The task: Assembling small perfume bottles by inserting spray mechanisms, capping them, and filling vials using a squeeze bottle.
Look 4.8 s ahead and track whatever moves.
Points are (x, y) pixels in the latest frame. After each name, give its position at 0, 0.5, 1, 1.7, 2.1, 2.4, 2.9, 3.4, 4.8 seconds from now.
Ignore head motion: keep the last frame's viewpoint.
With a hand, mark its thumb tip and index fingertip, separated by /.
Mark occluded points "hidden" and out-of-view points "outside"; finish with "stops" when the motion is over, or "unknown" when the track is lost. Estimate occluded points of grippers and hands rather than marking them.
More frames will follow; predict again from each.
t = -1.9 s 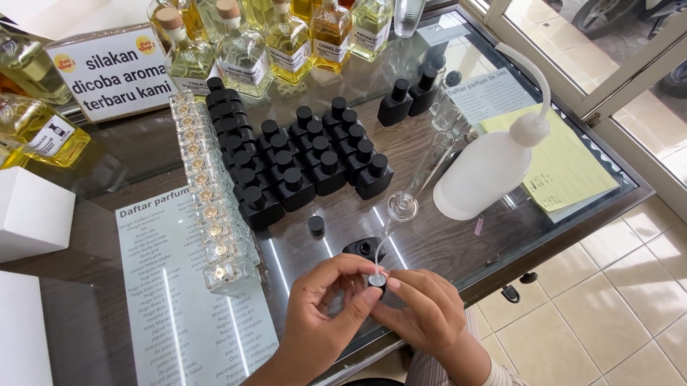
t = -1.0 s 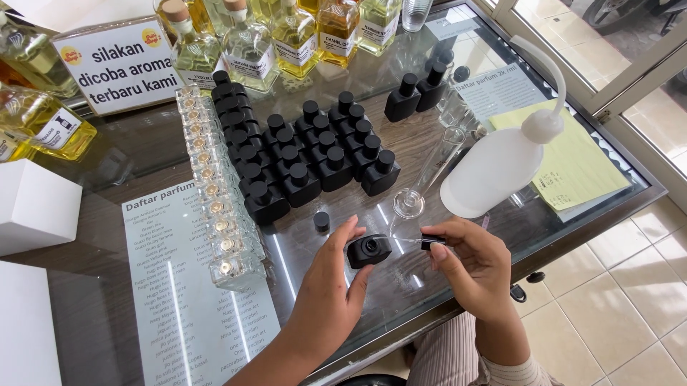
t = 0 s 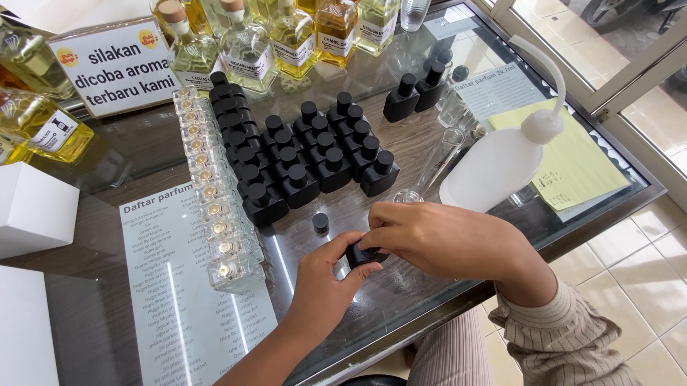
black perfume bottle: (363, 255) (360, 253) (363, 253) (359, 255) (360, 256) (361, 258) (347, 279) (341, 270) (337, 271)
spray pump with dip tube: (381, 246) (374, 246) (368, 247) (369, 248) (368, 250) (367, 250) (352, 275) (344, 266) hidden
small black bottle cap: (320, 222) (320, 222) (320, 222) (320, 222) (320, 222) (320, 222) (330, 227) (342, 232) (345, 262)
left hand: (383, 266)/(374, 243) (383, 266)/(374, 248) (380, 266)/(374, 243) (382, 266)/(373, 247) (381, 268)/(373, 248) (381, 269)/(371, 250) (365, 290)/(354, 269) (358, 281)/(347, 258) (358, 277)/(348, 259)
right hand: (397, 241)/(363, 249) (366, 255)/(397, 251) (372, 262)/(386, 234) (363, 263)/(378, 248) (362, 263)/(383, 250) (362, 265)/(376, 249) (321, 237)/(317, 220) (338, 243)/(319, 224) (347, 273)/(325, 249)

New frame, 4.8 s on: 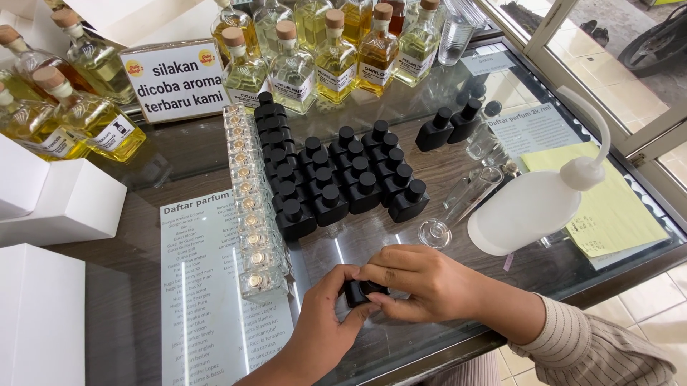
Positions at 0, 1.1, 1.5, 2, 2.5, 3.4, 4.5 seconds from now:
black perfume bottle: (360, 294) (356, 293) (356, 295) (355, 295) (358, 294) (668, 92) (476, 140)
left hand: (381, 302)/(371, 283) (381, 302)/(368, 287) (380, 302)/(368, 290) (376, 302)/(369, 286) (375, 305)/(353, 255) (381, 310)/(357, 254) (379, 312)/(360, 261)
right hand: (373, 298)/(353, 272) (376, 297)/(348, 277) (376, 298)/(355, 282) (371, 302)/(349, 277) (370, 307)/(351, 276) (665, 98)/(660, 85) (482, 159)/(493, 127)

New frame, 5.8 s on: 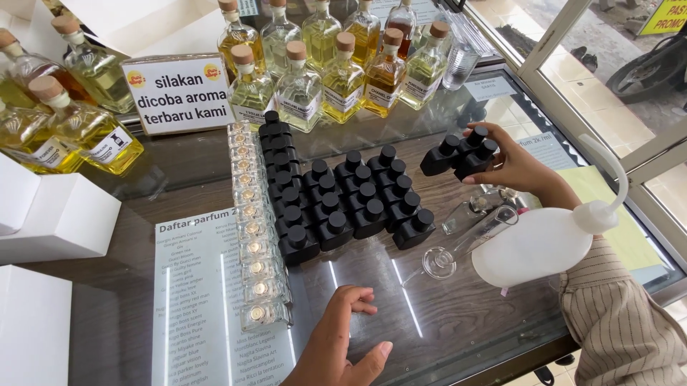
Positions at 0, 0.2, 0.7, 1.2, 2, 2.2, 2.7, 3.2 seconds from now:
black perfume bottle: (413, 231) (413, 231) (413, 231) (413, 231) (410, 230) (409, 230) (402, 237) (394, 242)
left hand: (387, 347)/(376, 296) (388, 346)/(376, 298) (386, 342)/(366, 284) (353, 314)/(355, 328) (361, 318)/(365, 310) (361, 318)/(366, 311) (363, 319)/(368, 315) (363, 318)/(368, 316)
right hand: (469, 179)/(467, 129) (468, 178)/(464, 137) (570, 180)/(583, 129) (432, 309)/(441, 266) (408, 249)/(435, 205) (420, 250)/(433, 207) (406, 242)/(426, 255) (399, 245)/(422, 257)

